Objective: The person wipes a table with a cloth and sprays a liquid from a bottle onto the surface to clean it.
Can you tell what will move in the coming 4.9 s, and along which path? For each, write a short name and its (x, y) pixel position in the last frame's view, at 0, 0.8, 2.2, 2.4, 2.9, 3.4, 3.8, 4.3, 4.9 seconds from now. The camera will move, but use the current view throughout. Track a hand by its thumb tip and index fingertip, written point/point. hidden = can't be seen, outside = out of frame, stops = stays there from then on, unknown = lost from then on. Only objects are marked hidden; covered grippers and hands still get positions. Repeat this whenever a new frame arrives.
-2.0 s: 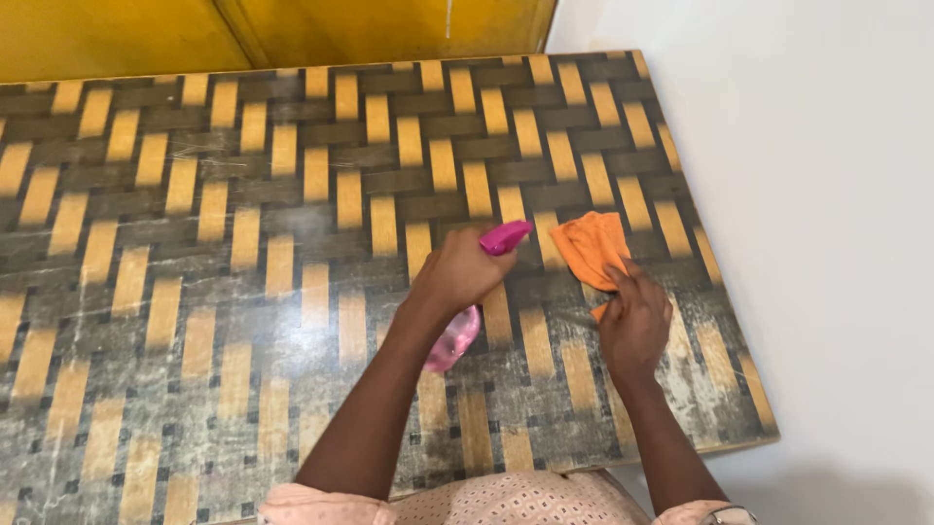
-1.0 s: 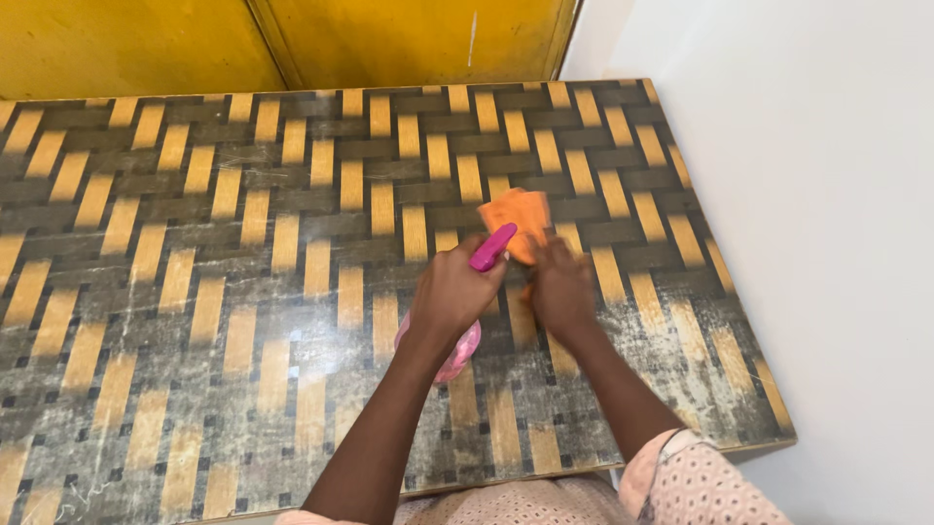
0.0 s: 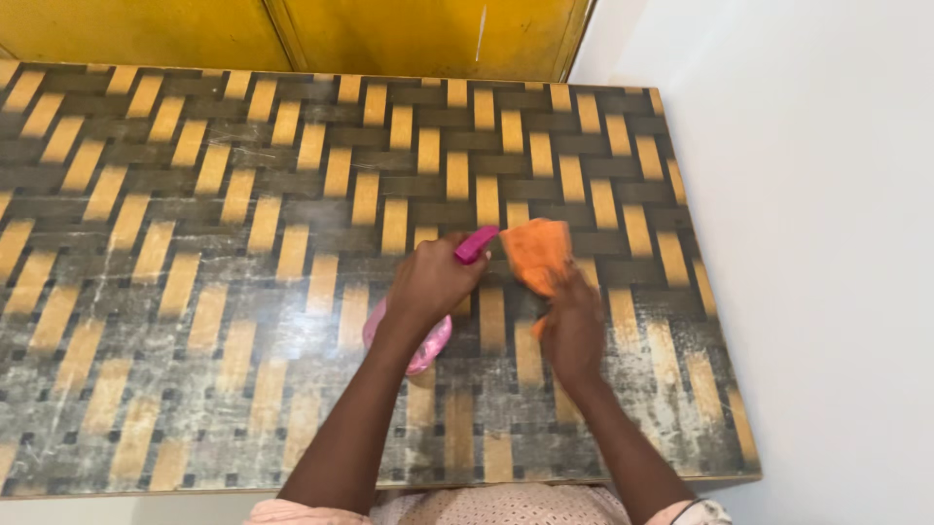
pink spray bottle: (432, 335) (387, 318) (302, 282) (294, 282) (301, 192) (229, 159) (246, 179) stops
orange cloth: (537, 255) (632, 244) (396, 186) (457, 184) (489, 211) (376, 237) (342, 247) (476, 232) (388, 263)
left hand: (485, 255)/(475, 242) (494, 266)/(480, 263) (404, 226)/(388, 229) (392, 222)/(381, 221) (318, 158)/(293, 138) (238, 131)/(220, 117) (292, 241)/(227, 227) (373, 282)/(348, 245) (374, 281)/(347, 245)
right hand: (557, 306)/(554, 277) (623, 291)/(627, 263) (410, 250)/(405, 197) (468, 237)/(466, 186) (499, 259)/(498, 216) (405, 306)/(383, 253) (386, 282)/(359, 253) (499, 281)/(486, 248) (426, 309)/(402, 279)

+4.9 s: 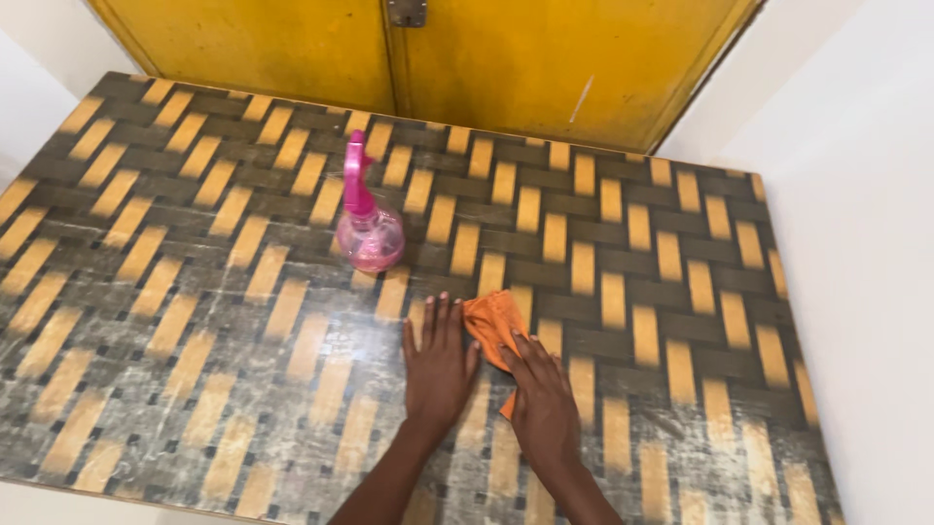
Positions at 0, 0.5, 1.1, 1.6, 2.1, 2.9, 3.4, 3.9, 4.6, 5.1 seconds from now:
orange cloth: (495, 327) (582, 323) (579, 322) (574, 320) (545, 323) (540, 317) (615, 299) (571, 321) (529, 321) (729, 329)
left hand: (477, 342)/(455, 301) (482, 350)/(464, 310) (481, 348)/(462, 308) (481, 351)/(464, 308) (486, 350)/(466, 309) (487, 335)/(465, 303) (488, 339)/(468, 303) (489, 341)/(466, 304) (489, 342)/(469, 303) (536, 353)/(510, 314)
right hand: (528, 380)/(507, 346) (617, 371)/(603, 342) (609, 376)/(594, 339) (601, 373)/(583, 334) (577, 377)/(558, 344) (572, 372)/(556, 334) (627, 360)/(613, 319) (605, 368)/(590, 338) (551, 381)/(537, 346) (727, 380)/(733, 352)

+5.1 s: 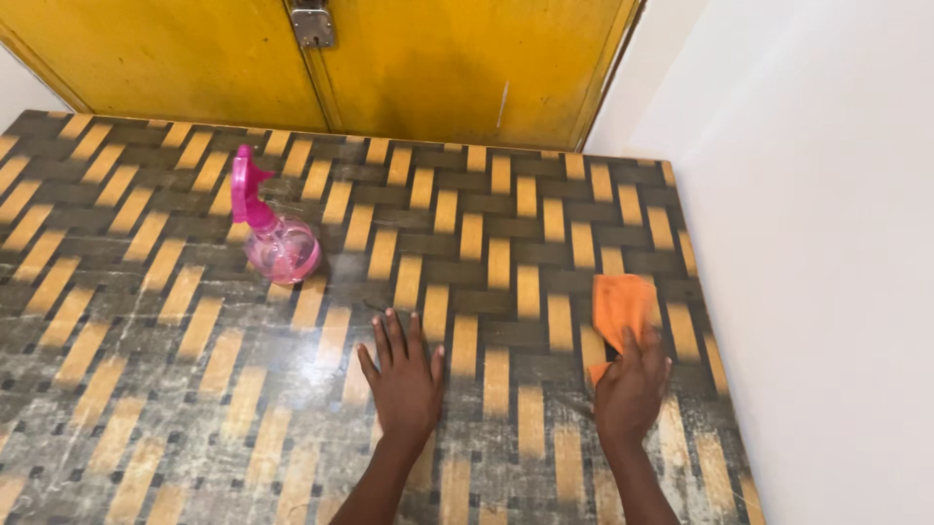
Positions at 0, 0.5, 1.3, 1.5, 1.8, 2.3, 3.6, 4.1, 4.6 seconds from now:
orange cloth: (622, 309) (537, 333) (506, 323) (590, 305) (638, 312) (543, 319) (647, 334) (478, 325) (481, 323)
left hand: (439, 348)/(412, 312) (443, 350)/(419, 317) (438, 345)/(420, 315) (434, 343)/(420, 316) (434, 343)/(420, 314) (431, 344)/(419, 315) (436, 350)/(418, 317) (437, 350)/(420, 318) (533, 369)/(507, 321)
right hand: (622, 358)/(628, 332) (571, 380)/(563, 352) (546, 363)/(528, 336) (623, 349)/(626, 321) (643, 369)/(632, 337) (580, 377)/(570, 337) (643, 387)/(647, 360) (497, 374)/(498, 342) (564, 385)/(563, 354)

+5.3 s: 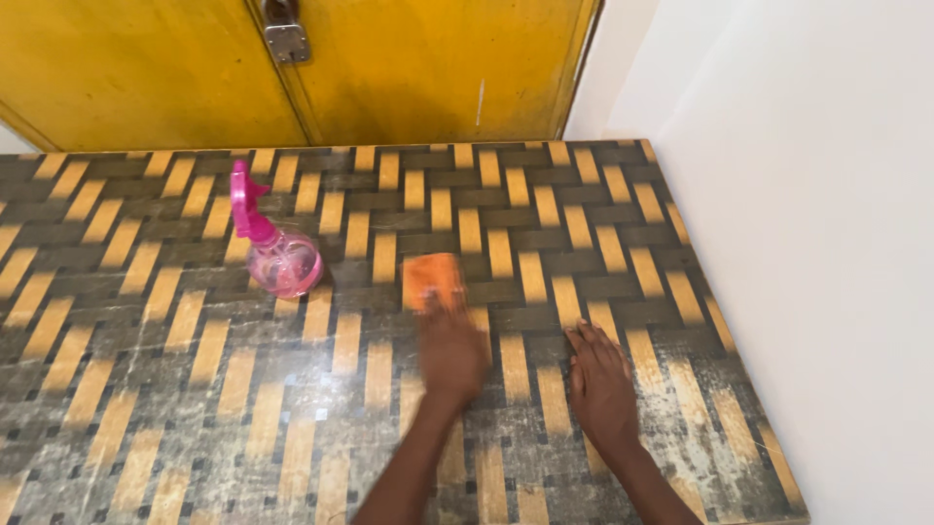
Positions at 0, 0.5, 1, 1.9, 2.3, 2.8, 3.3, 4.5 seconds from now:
orange cloth: (433, 287) (455, 280) (498, 284) (655, 301) (526, 333) (567, 281) (644, 308) (677, 314)
left hand: (480, 332)/(453, 293) (456, 346)/(452, 290) (539, 319)/(507, 288) (501, 342)/(485, 305) stops
right hand: (577, 358)/(572, 332) (573, 358)/(568, 330) (578, 349)/(576, 321) (646, 352)/(658, 317) (545, 391)/(538, 357) (568, 341)/(578, 294) (635, 357)/(641, 321) (668, 355)/(674, 327)

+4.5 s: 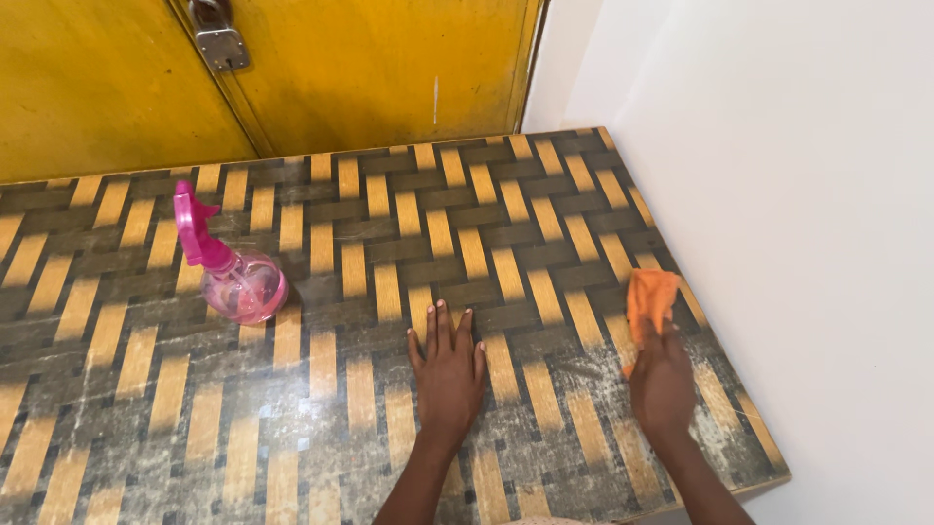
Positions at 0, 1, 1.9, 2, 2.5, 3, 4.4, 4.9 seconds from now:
orange cloth: (651, 305) (630, 299) (486, 380) (494, 383) (409, 354) (401, 343) (507, 313) (474, 327)
left hand: (479, 345)/(463, 312) (475, 344)/(462, 318) (462, 340)/(441, 313) (486, 348)/(450, 315) (397, 341)/(374, 314) (412, 345)/(372, 324) (519, 338)/(488, 309) (468, 350)/(453, 313)
right hand: (646, 346)/(649, 317) (622, 344)/(634, 315) (523, 367)/(522, 335) (533, 371)/(533, 341) (538, 367)/(532, 344) (536, 366)/(532, 342) (537, 366)/(532, 341) (486, 360)/(475, 325)

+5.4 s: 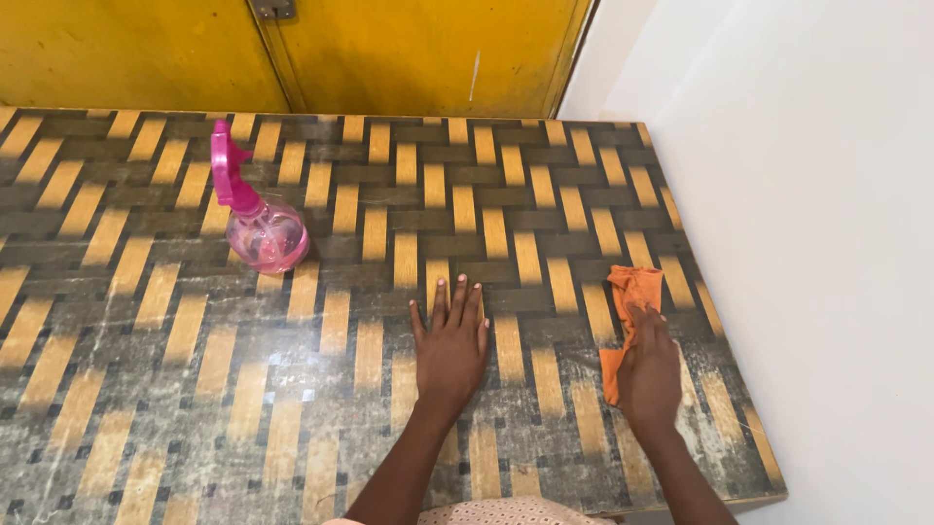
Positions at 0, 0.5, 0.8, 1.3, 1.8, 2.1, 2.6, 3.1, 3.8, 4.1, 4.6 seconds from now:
orange cloth: (630, 309) (502, 312) (523, 286) (621, 298) (503, 315) (542, 274) (628, 282) (533, 309) (578, 269) (626, 293) (521, 319)
right hand: (638, 352)/(634, 311) (517, 359)/(507, 326) (553, 323)/(543, 292) (632, 339)/(626, 306) (529, 355)/(509, 323) (577, 309)/(560, 278) (637, 326)/(642, 288) (550, 359)/(545, 321) (602, 305)/(602, 270) (638, 332)/(648, 298) (545, 371)/(539, 333)

